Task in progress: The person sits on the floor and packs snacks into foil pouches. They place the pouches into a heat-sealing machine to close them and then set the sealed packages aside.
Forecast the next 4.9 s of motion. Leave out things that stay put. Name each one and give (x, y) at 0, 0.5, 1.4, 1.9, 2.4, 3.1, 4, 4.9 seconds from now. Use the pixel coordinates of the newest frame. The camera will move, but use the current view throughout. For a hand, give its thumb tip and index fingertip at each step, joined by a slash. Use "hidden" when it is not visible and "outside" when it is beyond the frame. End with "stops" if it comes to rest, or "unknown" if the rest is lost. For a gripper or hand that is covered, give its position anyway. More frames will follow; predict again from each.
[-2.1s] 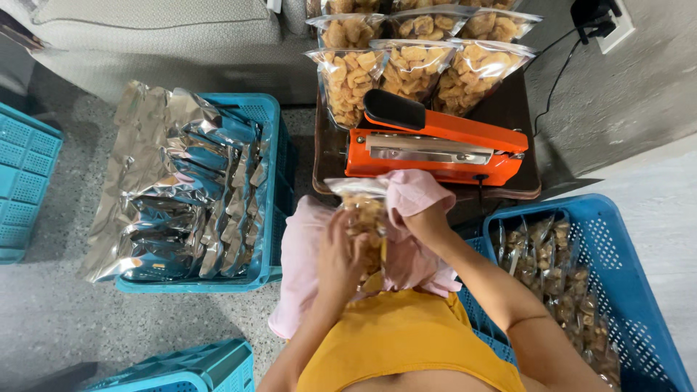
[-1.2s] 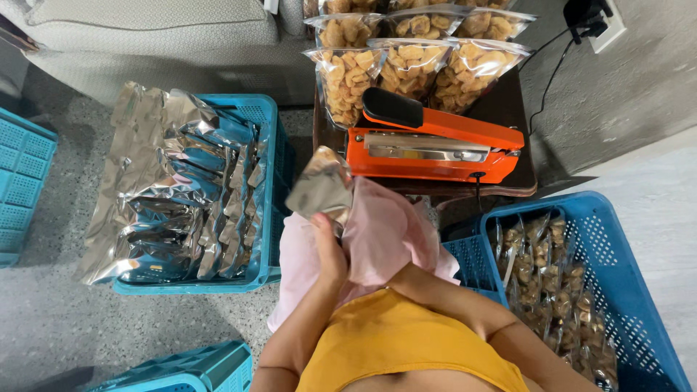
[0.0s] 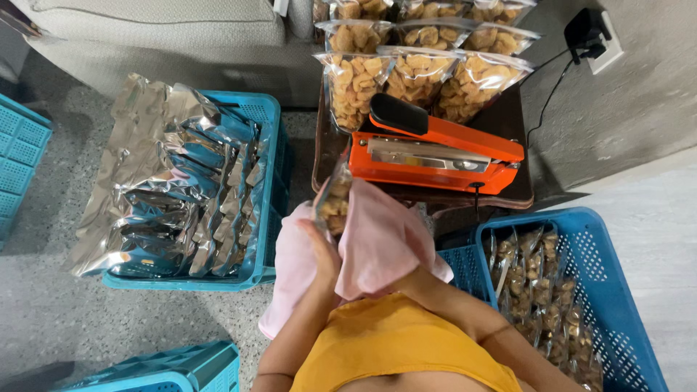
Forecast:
pink cloth: (376, 240) (375, 243) (400, 253) (400, 253) (400, 253) (400, 253) (366, 233) (387, 243)
foil snack pouch: (335, 201) (313, 197) (367, 219) (621, 169) (557, 7) outside hidden hidden
left hand: (294, 216)/(321, 194) (282, 213)/(304, 191) (346, 220)/(356, 181) (452, 199)/(454, 167) (351, 198)/(353, 194) (381, 186)/(383, 176) (417, 289)/(420, 248) (118, 247)/(82, 249)
right hand: (343, 244)/(339, 222) (328, 248)/(324, 225) (448, 285)/(441, 261) (580, 194)/(610, 159) (558, 2)/outside (574, 20)/(584, 6) (364, 247)/(354, 233) (394, 249)/(386, 235)

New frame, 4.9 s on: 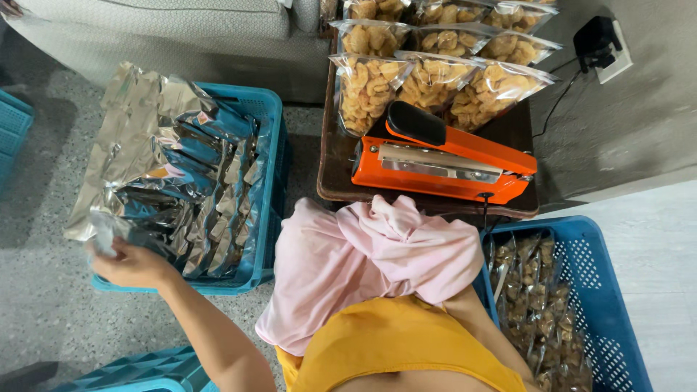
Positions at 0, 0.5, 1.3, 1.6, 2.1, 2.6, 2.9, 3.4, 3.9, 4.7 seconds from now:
pink cloth: (392, 245) (376, 254) (426, 245) (409, 236) (399, 231) (403, 232) (416, 226) (406, 229) (418, 234) (424, 245)
foil snack pouch: (120, 234) (278, 245) (374, 258) (370, 272) (370, 273) (372, 271) (371, 260) (371, 266) (355, 261) (362, 236)
left hand: (111, 237)/(73, 239) (281, 255)/(277, 251) (375, 225)/(374, 218) (382, 233)/(380, 215) (375, 227)/(378, 218) (374, 226)/(379, 219) (366, 221)/(377, 214) (376, 227)/(382, 222) (355, 221)/(362, 216) (336, 177)/(343, 183)
right hand: (406, 257)/(397, 241) (361, 283)/(352, 269) (407, 239)/(411, 224) (382, 232)/(385, 216) (385, 228)/(381, 213) (384, 234)/(379, 217) (401, 211)/(399, 195) (395, 227)/(389, 212) (403, 233)/(398, 217) (390, 236)/(392, 217)

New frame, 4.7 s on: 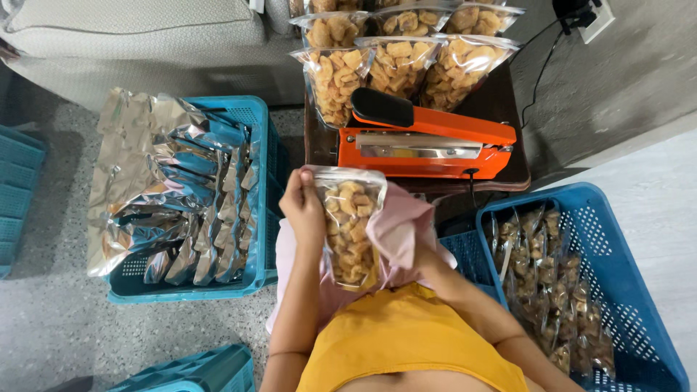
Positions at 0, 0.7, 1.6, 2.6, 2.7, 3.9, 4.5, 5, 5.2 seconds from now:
pink cloth: (403, 229) (376, 227) (374, 238) (362, 228) (360, 226) (407, 225) stops
foil snack pouch: (351, 229) (345, 213) (292, 198) (316, 197) (318, 187) (442, 215) (562, 23) hidden hidden
left hand: (308, 173)/(316, 178) (362, 259)/(337, 190) (268, 233)/(292, 201) (315, 221)/(312, 192) (304, 214)/(302, 188) (406, 227)/(426, 193) (401, 198)/(407, 193) (324, 206)/(321, 200) (379, 223)/(382, 211)
right hand: (366, 224)/(367, 205) (348, 219)/(348, 198) (340, 233)/(340, 209) (336, 229)/(328, 201) (331, 234)/(324, 206) (465, 260)/(469, 199) (562, 13)/outside (507, 29)/(527, 3) (561, 53)/(580, 32)

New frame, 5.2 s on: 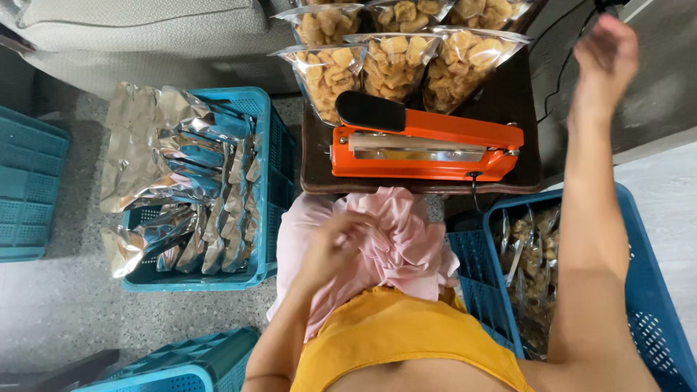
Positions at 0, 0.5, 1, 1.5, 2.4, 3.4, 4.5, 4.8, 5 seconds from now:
pink cloth: (383, 242) (367, 241) (338, 250) (311, 247) (385, 224) (362, 223) (394, 246) (391, 225) (384, 231)
foil snack pouch: (205, 117) (205, 117) (205, 117) (205, 117) (197, 116) (195, 118) (357, 265) stops
left hand: (366, 234)/(368, 222) (421, 260)/(421, 245) (363, 241)/(361, 235) (398, 282)/(404, 269) (167, 110)/(169, 120) (171, 119)/(178, 124) (351, 207)/(353, 207) (354, 218)/(352, 214) (350, 214)/(350, 211)
right hand: (578, 47)/(601, 23) (447, 277)/(438, 270) (400, 240)/(410, 224) (370, 261)/(373, 253) (475, 222)/(457, 210) (455, 247)/(437, 218) (396, 226)/(394, 212) (401, 210)/(394, 196) (382, 219)/(375, 206)

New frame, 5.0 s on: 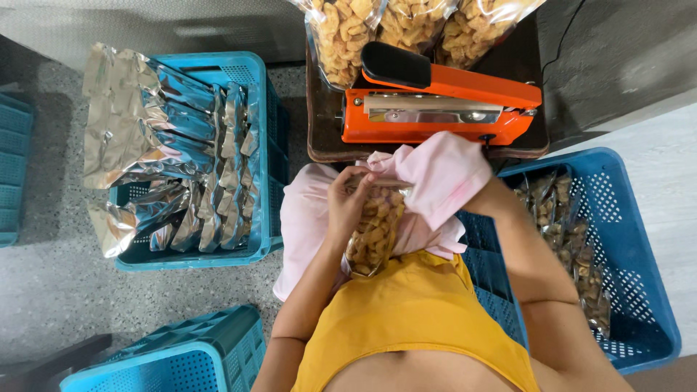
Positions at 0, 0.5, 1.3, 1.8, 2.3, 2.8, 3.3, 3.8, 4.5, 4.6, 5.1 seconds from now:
pink cloth: (433, 185) (395, 186) (405, 185) (394, 183) (393, 186) (400, 184) (359, 191) (367, 195) (379, 198) (390, 197) (363, 207)
foil snack pouch: (375, 226) (369, 235) (349, 214) (353, 221) (341, 222) (337, 198) (313, 130) (292, 140) (277, 135) (291, 137) (311, 134)
left hand: (373, 176)/(372, 174) (362, 183)/(370, 173) (350, 161)/(362, 153) (352, 175)/(356, 167) (334, 177)/(341, 170) (300, 133)/(310, 140) (330, 163)/(321, 144) (289, 179)/(293, 157) (244, 173)/(265, 146) (246, 173)/(259, 134) (260, 163)/(294, 134)
right hand: (420, 176)/(412, 163) (371, 177)/(368, 165) (380, 174)/(380, 163) (372, 179)/(373, 169) (367, 178)/(376, 173) (372, 181)/(377, 166) (342, 200)/(333, 176) (325, 217)/(316, 191) (335, 204)/(331, 175) (352, 182)/(355, 151) (335, 238)/(323, 212)

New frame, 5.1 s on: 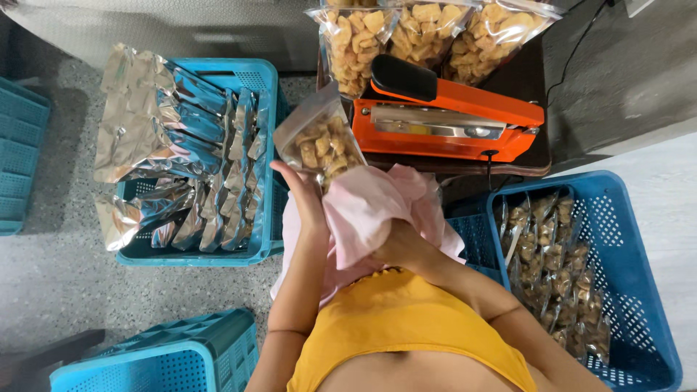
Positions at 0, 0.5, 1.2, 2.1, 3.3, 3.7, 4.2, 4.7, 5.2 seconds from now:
pink cloth: (370, 212) (364, 195) (388, 210) (466, 221) (414, 199) (403, 202) (372, 214) (388, 212) (393, 186)
foil snack pouch: (323, 142) (322, 152) (320, 164) (601, 135) outside stops
left hand: (273, 166)/(306, 142) (299, 184)/(305, 144) (285, 181)/(285, 156) (594, 127)/(589, 65) (475, 254)/(479, 238) (437, 186)/(443, 176) (398, 175)/(399, 164) (266, 166)/(252, 154) (120, 138)/(118, 150)
right hand: (342, 242)/(331, 216) (324, 207)/(326, 174) (357, 237)/(361, 206) (588, 168)/(631, 131) (600, 97)/(609, 89) (446, 225)/(440, 212) (412, 203)/(403, 206) (401, 198)/(399, 176) (410, 193)/(409, 156)

